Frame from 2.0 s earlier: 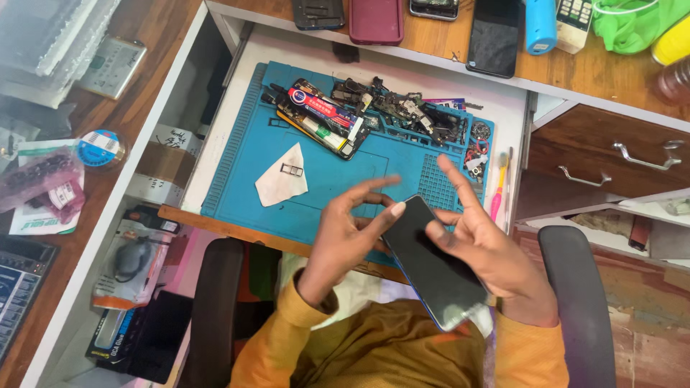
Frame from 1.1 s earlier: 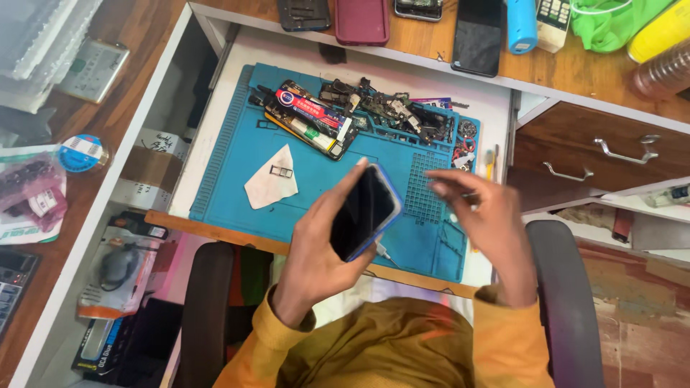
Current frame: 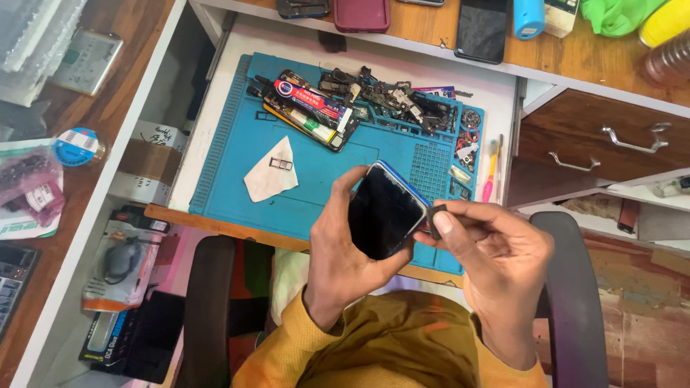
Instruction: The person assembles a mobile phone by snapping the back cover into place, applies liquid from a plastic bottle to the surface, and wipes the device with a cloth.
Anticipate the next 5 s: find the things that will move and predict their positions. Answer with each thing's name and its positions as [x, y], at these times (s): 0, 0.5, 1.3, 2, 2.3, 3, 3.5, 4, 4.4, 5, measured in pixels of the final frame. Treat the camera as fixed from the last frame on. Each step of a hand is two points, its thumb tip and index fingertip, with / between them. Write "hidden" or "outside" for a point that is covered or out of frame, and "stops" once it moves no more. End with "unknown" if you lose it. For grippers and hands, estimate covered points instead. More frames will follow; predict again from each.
smartphone with black screen: [385, 210] [378, 206] [388, 218] [383, 225] [378, 231] [372, 231] [377, 184] [336, 197] [336, 199] [345, 199]
small black pry pick: [434, 219] [431, 214] [435, 219] [420, 210] [419, 218] hidden hidden hidden [394, 215] [402, 217]
left hand: [409, 237]/[366, 167] [396, 230]/[354, 162] [415, 243]/[380, 172] [400, 236]/[388, 176] [394, 243]/[398, 184] [393, 229]/[415, 190] [380, 212]/[333, 156] [367, 187]/[317, 166] [358, 188]/[325, 165] [371, 188]/[342, 165]
right hand: [445, 219]/[447, 202] [436, 217]/[442, 198] [442, 221]/[441, 204] [430, 211]/[439, 193] [428, 221]/[425, 204] [422, 228]/[422, 221] [452, 206]/[460, 197] [415, 237]/[423, 231] [402, 221]/[411, 204] [406, 224]/[415, 207]

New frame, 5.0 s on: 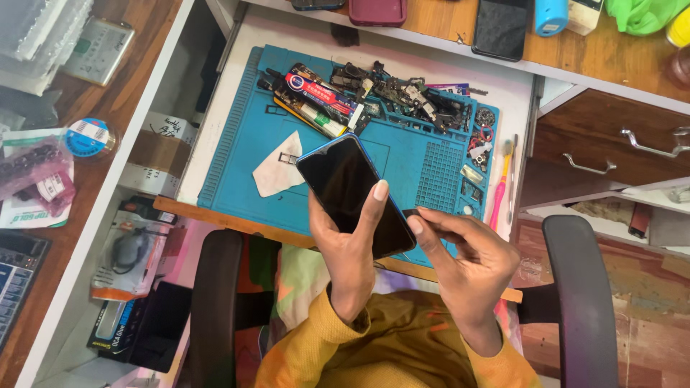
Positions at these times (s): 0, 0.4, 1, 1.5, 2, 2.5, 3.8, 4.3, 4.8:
smartphone with black screen: [354, 196] [354, 198] [358, 204] [358, 190] [362, 187] [369, 185] [385, 204] [342, 184] [360, 182]
small black pry pick: [411, 216] [399, 221] [397, 221] [390, 214] [403, 171] [406, 172] [420, 196] [410, 221] [411, 220]
left hand: [380, 185]/[351, 162] [381, 190]/[352, 171] [394, 210]/[344, 168] [385, 198]/[351, 151] [388, 203]/[355, 149] [397, 204]/[356, 147] [422, 205]/[361, 175] [378, 179]/[326, 149] [403, 210]/[347, 154]
right hand: [415, 224]/[424, 206] [404, 221]/[413, 220] [403, 232]/[406, 218] [391, 223]/[392, 208] [410, 170]/[410, 159] [404, 174]/[413, 169] [419, 200]/[432, 195] [418, 223]/[417, 208] [412, 225]/[421, 214]

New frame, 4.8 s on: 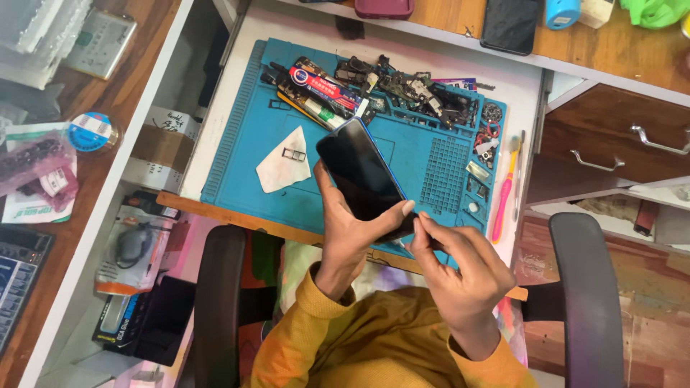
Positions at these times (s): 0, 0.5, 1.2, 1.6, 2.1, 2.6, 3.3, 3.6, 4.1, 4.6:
smartphone with black screen: [364, 178] [363, 182] [354, 190] [360, 206] [348, 208] [346, 212] [349, 221] [358, 229] [359, 229] [367, 229]
blue phone back cover: hidden hidden [359, 181] [362, 194] [368, 181] [382, 166] [448, 168] [403, 179] [413, 181] [417, 181]
left hand: [408, 208]/[352, 149] [407, 206]/[346, 147] [401, 214]/[339, 149] [401, 226]/[343, 151] [372, 220]/[367, 159] [372, 223]/[381, 189] [352, 193]/[365, 147] [385, 218]/[382, 164] [388, 216]/[387, 179] [394, 206]/[392, 186]
right hand: [418, 223]/[427, 212] [426, 229]/[435, 214] [411, 238]/[414, 223] [416, 233]/[419, 220] [416, 216]/[422, 210] [443, 206]/[449, 195] [502, 183]/[506, 178] [451, 193]/[456, 186] [443, 204]/[448, 204] [422, 226]/[403, 223]

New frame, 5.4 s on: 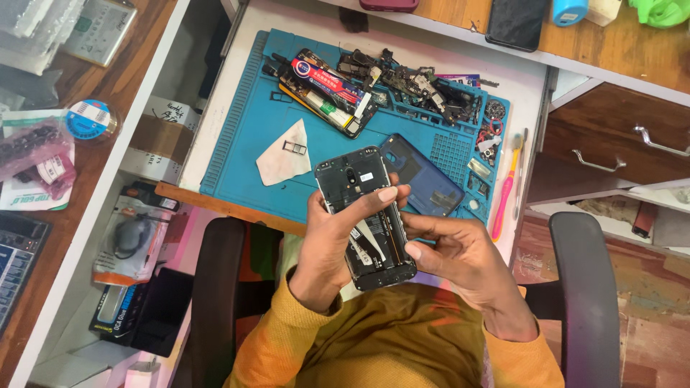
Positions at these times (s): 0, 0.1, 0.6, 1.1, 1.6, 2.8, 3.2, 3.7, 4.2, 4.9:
smartphone with black screen: [364, 219] [365, 218] [368, 213] [378, 207] [362, 201] [323, 181] stops
silver precision screwdriver: hidden hidden hidden hidden hidden [365, 201] [363, 200] [357, 215] [346, 219] [349, 212]
left hand: [388, 193]/[387, 175] [387, 193]/[387, 175] [384, 180]/[384, 165] [378, 174]/[376, 144] [359, 169]/[374, 168] [336, 158]/[349, 159] [336, 157]/[345, 163] [342, 158]/[339, 166] [340, 166]/[338, 160] [342, 167]/[343, 163]
right hand: [414, 252]/[398, 219] [415, 258]/[399, 220] [431, 242]/[400, 212] [434, 229]/[406, 207] [420, 229]/[407, 216] [360, 201]/[388, 158] [359, 202]/[387, 162] [350, 220]/[369, 186] [358, 218]/[354, 205] [356, 210]/[360, 183]

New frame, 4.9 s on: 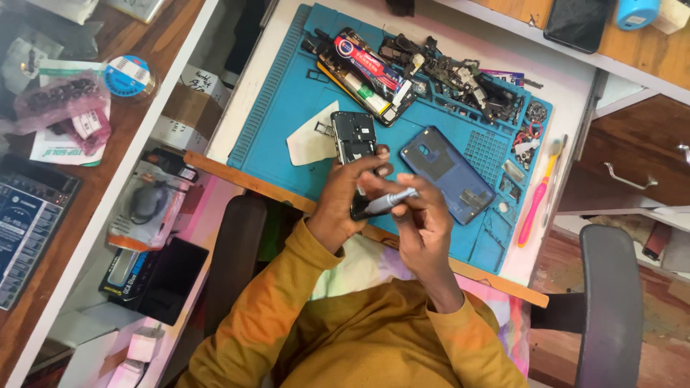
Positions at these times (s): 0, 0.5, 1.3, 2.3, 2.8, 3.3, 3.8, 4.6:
silver precision screwdriver: [388, 202] [389, 201] [389, 201] [392, 202] [396, 201] [440, 182] [427, 187] [420, 190]
left hand: [380, 156]/[381, 152] [380, 155]/[378, 152] [381, 154]/[379, 152] [380, 150]/[377, 149] [377, 147]/[387, 149] [379, 154]/[389, 146] [385, 153]/[400, 152] [382, 151]/[398, 151]
right hand: [394, 200]/[403, 174] [388, 207]/[410, 172] [398, 196]/[408, 169] [413, 195]/[419, 162] [405, 201]/[426, 166] [442, 188]/[484, 152] [420, 193]/[462, 151] [415, 197]/[447, 154]

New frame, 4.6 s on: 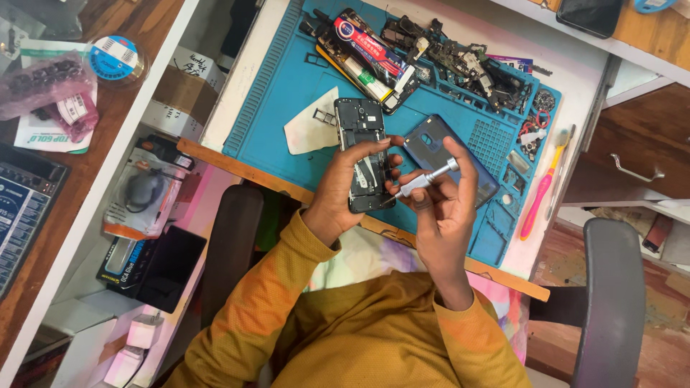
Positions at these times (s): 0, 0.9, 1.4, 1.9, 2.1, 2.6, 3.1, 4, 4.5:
smartphone with black screen: [364, 155] [351, 155] [351, 154] [350, 153] [351, 153] [349, 152] [356, 158] [336, 151] [331, 151]
silver precision screwdriver: [422, 181] [409, 183] [406, 185] [404, 183] [405, 183] [404, 185] [438, 196] [431, 196] [403, 209]
left hand: [382, 140]/[399, 140] [370, 142]/[376, 140] [369, 146]/[375, 140] [366, 141]/[372, 136] [368, 142]/[374, 139] [371, 140]/[375, 137] [363, 140]/[384, 113] [341, 128]/[358, 111] [324, 125]/[342, 106]
right hand: [416, 189]/[450, 144] [402, 191]/[427, 151] [411, 188]/[419, 156] [407, 184]/[418, 155] [400, 188]/[418, 154] [406, 190]/[417, 154] [440, 181]/[442, 153] [408, 184]/[393, 186] [429, 193]/[428, 173]

